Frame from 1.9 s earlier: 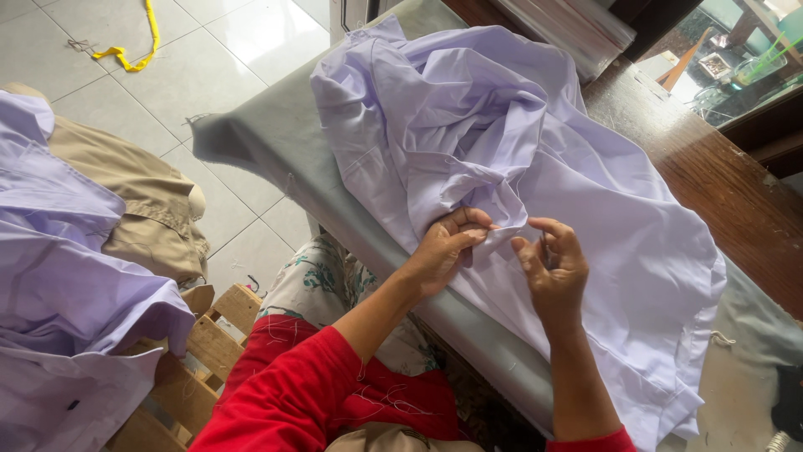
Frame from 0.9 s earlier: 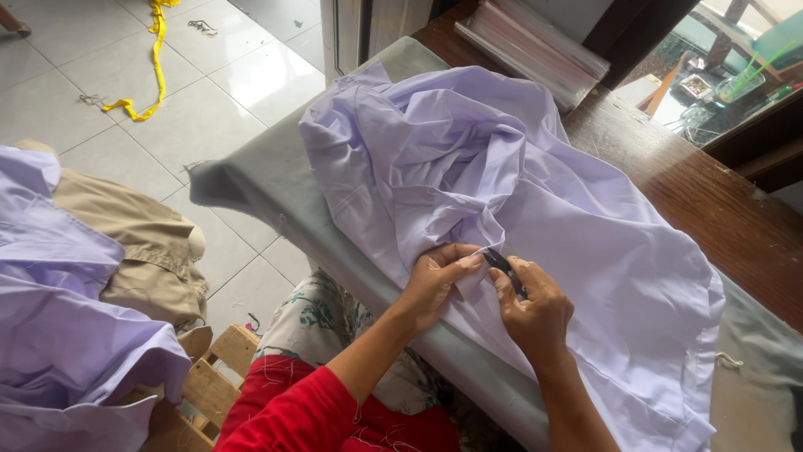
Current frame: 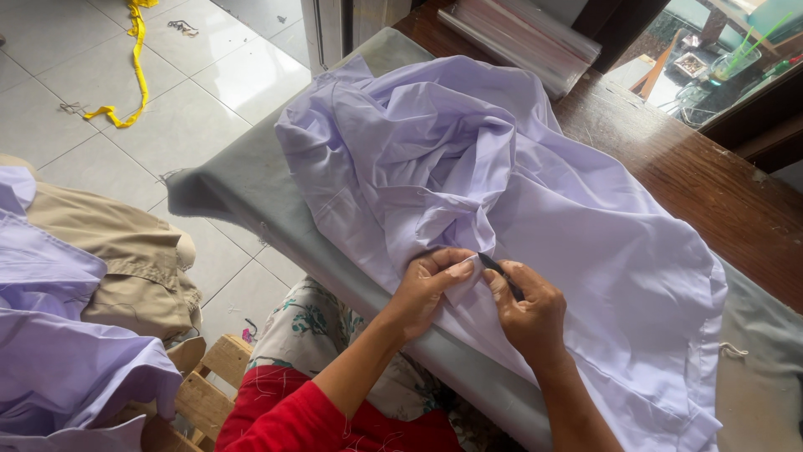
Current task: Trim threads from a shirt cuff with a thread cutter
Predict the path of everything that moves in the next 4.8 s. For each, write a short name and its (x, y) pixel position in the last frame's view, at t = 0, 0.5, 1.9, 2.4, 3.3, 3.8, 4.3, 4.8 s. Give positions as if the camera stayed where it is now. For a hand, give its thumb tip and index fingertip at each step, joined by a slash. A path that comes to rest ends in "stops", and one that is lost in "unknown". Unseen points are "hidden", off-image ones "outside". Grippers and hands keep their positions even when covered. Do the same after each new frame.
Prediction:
lavender long-sleeved shirt: (514, 241) (514, 242) (517, 243) (522, 247) (527, 253) stops
black thread cutter: (501, 272) (529, 280) (516, 278) (523, 262) (533, 267) (534, 275) (481, 247) (512, 243)
left hand: (471, 264)/(473, 255) (484, 270)/(487, 257) (489, 275)/(489, 259) (481, 283)/(493, 263) (447, 228)/(454, 220) (446, 252)/(454, 237) (438, 271)/(444, 243) (447, 267)/(441, 229)
right hand: (487, 269)/(492, 271) (498, 280)/(496, 276) (508, 273)/(512, 277) (509, 269)/(509, 285) (523, 279)/(526, 293) (518, 273)/(514, 285) (447, 266)/(457, 214) (481, 246)/(480, 247)

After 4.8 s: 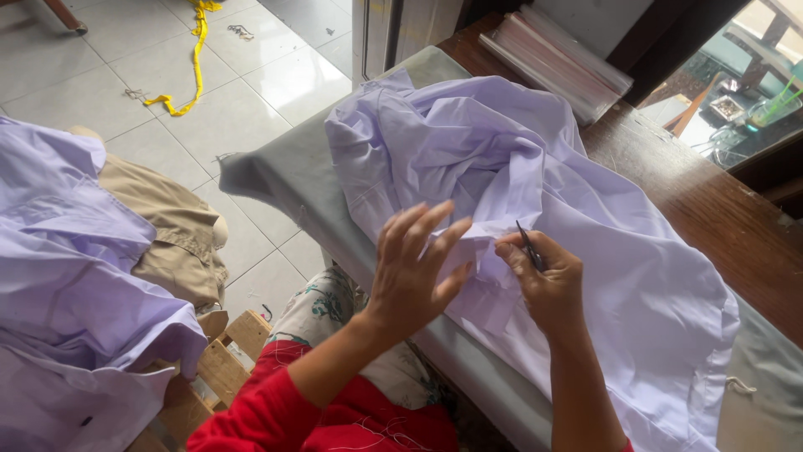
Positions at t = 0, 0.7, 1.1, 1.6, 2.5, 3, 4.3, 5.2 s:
lavender long-sleeved shirt: (542, 261) (538, 256) (535, 252) (531, 245) (531, 245) (531, 245) (538, 254) (535, 254)
black thread cutter: (529, 246) (504, 286) (517, 257) (514, 258) (519, 259) hidden (518, 262) (550, 266)
left hand: (468, 257)/(468, 220) (495, 234)/(493, 241) (494, 243)/(496, 244) (491, 256)/(495, 249) (490, 260)/(490, 251) (486, 261)/(490, 243) (447, 336)/(449, 336) (464, 213)/(471, 233)
right hand: (500, 246)/(499, 246) (475, 291)/(483, 275) (509, 253)/(519, 256) (507, 251)/(513, 257) (508, 253)/(511, 258) (513, 334)/(502, 343) (496, 266)/(505, 283) (531, 255)/(535, 246)

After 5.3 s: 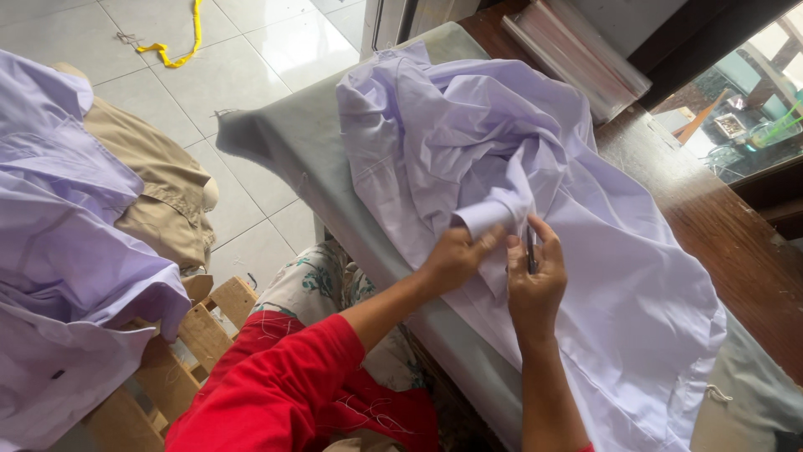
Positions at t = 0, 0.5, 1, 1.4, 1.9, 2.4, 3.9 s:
black thread cutter: (531, 249) (550, 236) (555, 234) (565, 231) (547, 235) (547, 232) (546, 247)
left hand: (503, 231)/(502, 241) (451, 226)/(444, 250) (399, 177)/(399, 179) (486, 258)/(469, 257) (470, 261)/(441, 252) (500, 204)/(502, 215) (518, 225)/(512, 227)
right hand: (516, 240)/(533, 220) (531, 240)/(528, 247) (530, 238)/(531, 243) (533, 228)/(534, 232) (528, 226)/(511, 217) (533, 224)/(525, 208) (529, 232)/(536, 226)

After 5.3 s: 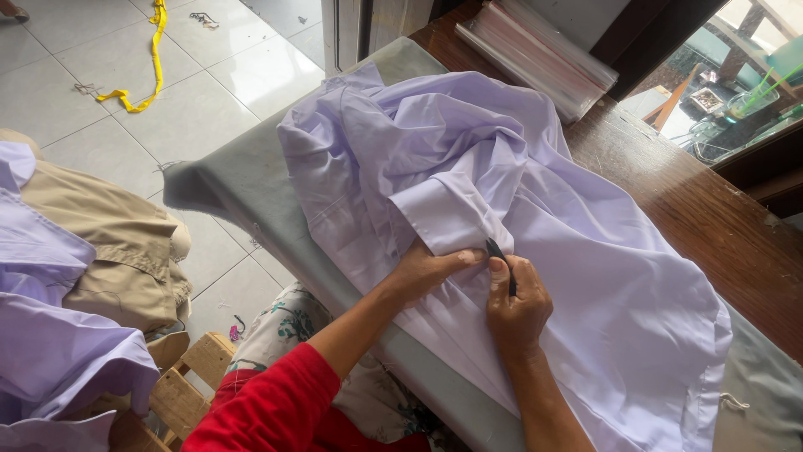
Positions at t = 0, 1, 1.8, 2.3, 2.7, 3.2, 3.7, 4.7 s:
black thread cutter: (502, 262) (536, 269) (530, 288) (512, 295) (510, 296) (502, 289) (493, 265) (494, 264)
left hand: (487, 258)/(467, 220) (475, 242)/(482, 232) (482, 228)/(487, 227) (465, 221)/(482, 222) (441, 203)/(474, 216) (442, 201)/(479, 219) (440, 204)/(474, 226) (449, 210)/(477, 228)
right hand: (501, 258)/(497, 272) (500, 255)/(497, 253) (520, 260)/(524, 242) (506, 268)/(498, 268) (496, 269)/(492, 276) (482, 291)/(482, 272) (481, 262)/(493, 257) (484, 258)/(492, 259)

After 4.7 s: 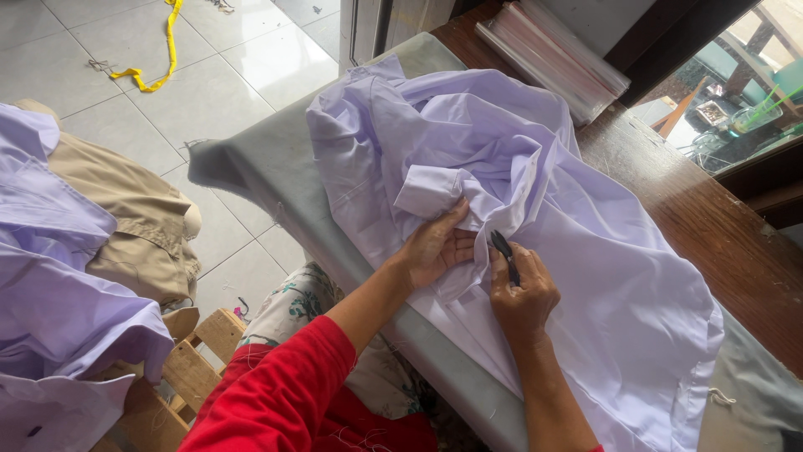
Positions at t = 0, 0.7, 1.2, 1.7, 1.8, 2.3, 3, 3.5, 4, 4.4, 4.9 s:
black thread cutter: (504, 254) (510, 253) (506, 268) (526, 246) (512, 255) (502, 258) (500, 256) (510, 262) (551, 260) (509, 266) (494, 269)
left hand: (464, 200)/(489, 220) (473, 203)/(493, 224) (496, 233)/(492, 224) (492, 248)/(485, 230) (487, 248)/(480, 239) (484, 241)/(468, 240) (484, 247)/(469, 243) (497, 261)/(482, 239) (481, 242)/(482, 246) (484, 251)/(480, 256) (474, 228)/(477, 225)
right hand: (496, 247)/(502, 249) (503, 246)/(504, 250) (496, 258)/(504, 254) (526, 250)/(514, 245) (502, 253)/(512, 247) (490, 252)/(502, 253) (493, 251)/(499, 250) (496, 254)/(506, 255) (539, 255)/(543, 253) (499, 258)/(500, 260) (486, 268)/(489, 270)

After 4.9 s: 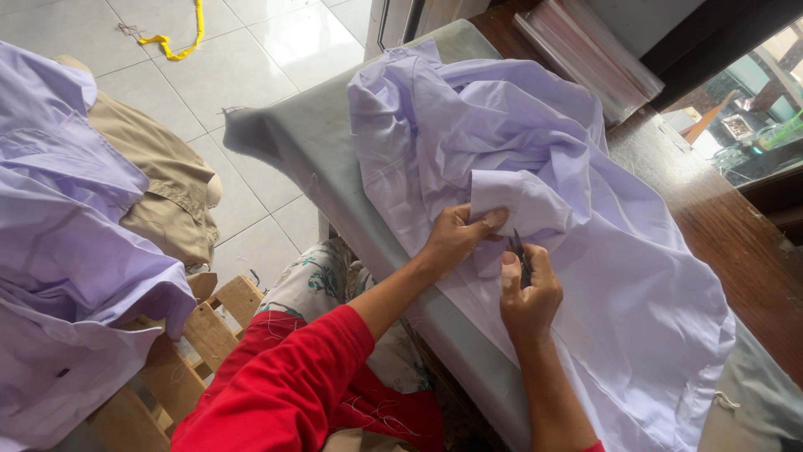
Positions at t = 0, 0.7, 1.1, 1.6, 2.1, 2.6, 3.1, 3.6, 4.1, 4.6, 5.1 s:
black thread cutter: (521, 255) (523, 253) (570, 256) (593, 254) (562, 261) (598, 261) (527, 265) (520, 269) (634, 365) outside outside
left hand: (506, 213)/(508, 211) (510, 209)/(509, 210) (509, 209)/(510, 210) (513, 242)/(506, 249) (504, 227)/(513, 253) (499, 240)/(498, 261) (486, 220)/(482, 237) (510, 180)/(502, 163) (486, 220)/(496, 212) (503, 198)/(512, 190) (448, 139)/(453, 140)
right hand: (513, 254)/(515, 256) (514, 246)/(517, 254) (547, 241)/(560, 254) (576, 247)/(576, 223) (544, 245)/(545, 235) (591, 249)/(580, 240) (512, 257)/(522, 227) (512, 264)/(504, 233) (774, 366)/(777, 348) outside/(748, 444) outside/(679, 444)

